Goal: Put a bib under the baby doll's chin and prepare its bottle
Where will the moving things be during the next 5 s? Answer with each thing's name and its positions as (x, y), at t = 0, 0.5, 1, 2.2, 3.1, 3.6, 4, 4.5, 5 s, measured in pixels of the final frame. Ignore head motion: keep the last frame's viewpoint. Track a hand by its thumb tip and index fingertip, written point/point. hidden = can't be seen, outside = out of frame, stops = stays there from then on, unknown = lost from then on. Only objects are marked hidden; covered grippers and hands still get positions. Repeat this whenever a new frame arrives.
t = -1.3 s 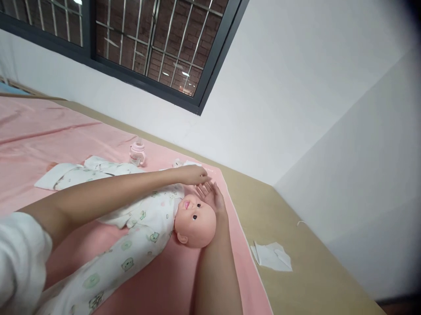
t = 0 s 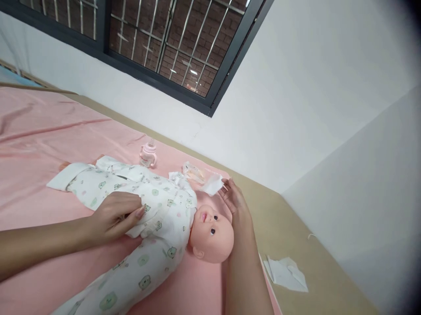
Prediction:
white tissue bib: (212, 185) (219, 193) (197, 195) (191, 228) (194, 218) (196, 214) (197, 216) (197, 218) (198, 214)
left hand: (140, 209)/(133, 225) (207, 180)/(209, 169) (204, 190)/(203, 190) (198, 217)/(189, 220) (195, 208)/(200, 209) (195, 205)/(202, 210) (191, 206)/(204, 214) (192, 210)/(204, 220) (192, 205)/(203, 214)
right hand: (229, 177)/(225, 180) (224, 183)/(226, 175) (206, 179)/(208, 168) (207, 193)/(208, 191) stops

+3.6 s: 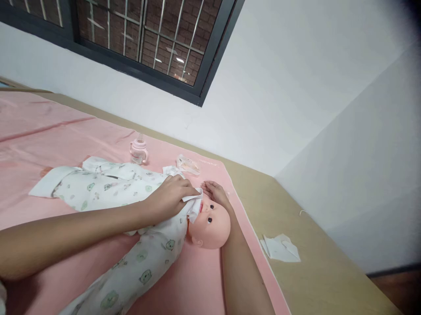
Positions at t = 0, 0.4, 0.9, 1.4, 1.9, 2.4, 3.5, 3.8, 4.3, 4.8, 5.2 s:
white tissue bib: (193, 205) (193, 206) (194, 208) (194, 204) (189, 214) (189, 217) (192, 207) (193, 205) (193, 211) (192, 203) (190, 219)
left hand: (190, 196)/(198, 200) (186, 197)/(200, 204) (188, 201)/(201, 210) (187, 196)/(199, 204) (188, 207)/(187, 212) (190, 209)/(189, 211) (173, 198)/(198, 203) (173, 197)/(196, 201) (185, 205)/(197, 213) (184, 196)/(197, 203) (185, 209)/(178, 216)

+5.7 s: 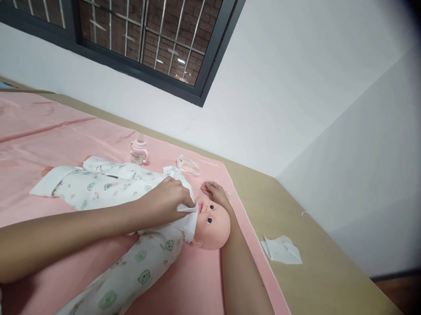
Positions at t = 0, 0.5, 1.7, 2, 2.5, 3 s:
white tissue bib: (189, 218) (189, 212) (192, 210) (193, 210) (193, 200) (185, 169)
left hand: (188, 207)/(183, 215) (180, 201)/(187, 210) (183, 201)/(200, 207) (184, 204)/(200, 212) (173, 197)/(199, 197) (180, 188)/(189, 162)
right hand: (205, 183)/(205, 183) (205, 184)/(205, 183) (205, 183)/(205, 183) (205, 184)/(205, 184) (208, 178)/(207, 178) (192, 163)/(186, 165)

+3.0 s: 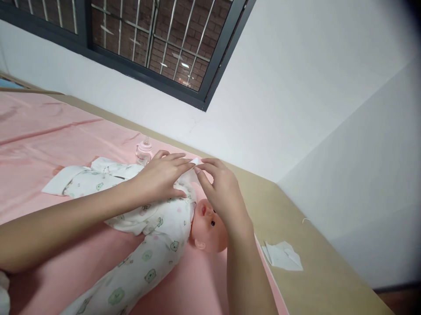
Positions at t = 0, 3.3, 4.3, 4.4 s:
baby bottle with pink handles: (143, 152) (142, 150) (177, 165) (177, 166)
clear bottle cap: hidden (229, 197) (214, 161) (209, 163)
left hand: (185, 192)/(194, 167) (146, 158)/(144, 145) (171, 179)/(188, 158) (172, 181)/(189, 159)
right hand: (198, 168)/(192, 170) (224, 197)/(236, 193) (201, 171)/(217, 150) (194, 174)/(211, 150)

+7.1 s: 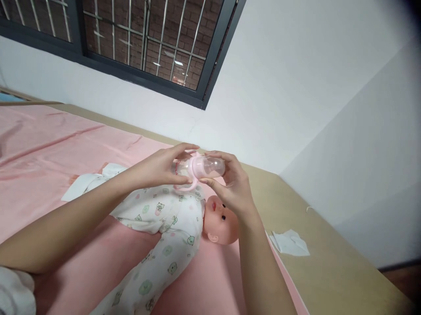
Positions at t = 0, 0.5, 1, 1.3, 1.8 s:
baby bottle with pink handles: (193, 168) (241, 175) (235, 185) stops
clear bottle cap: (214, 166) (252, 170) (243, 178) stops
left hand: (190, 180)/(202, 149) (190, 168)/(193, 161) (175, 153)/(175, 150) (173, 155)/(173, 152) (174, 159)/(162, 162)
right hand: (201, 180)/(210, 156) (240, 173)/(256, 163) (236, 182)/(248, 171) (235, 183)/(248, 174) (246, 184)/(248, 180)

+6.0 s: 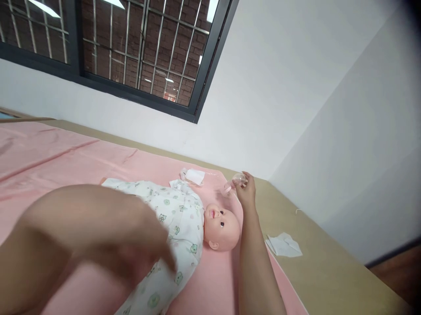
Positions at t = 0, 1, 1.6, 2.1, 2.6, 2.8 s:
baby bottle with pink handles: (234, 184) (179, 176) (178, 178) (176, 177) (180, 170) (178, 165)
clear bottle cap: (242, 179) (195, 170) (194, 173) (193, 174) (198, 169) (213, 163)
left hand: (200, 200)/(204, 187) (181, 187)/(190, 175) (175, 187)/(187, 177) (174, 186)/(185, 178) (177, 180)/(189, 161) (174, 173)/(183, 159)
right hand: (235, 180)/(242, 172) (183, 180)/(192, 157) (184, 179)/(188, 163) (185, 181)/(188, 164) (188, 176)/(193, 159) (204, 166)/(213, 154)

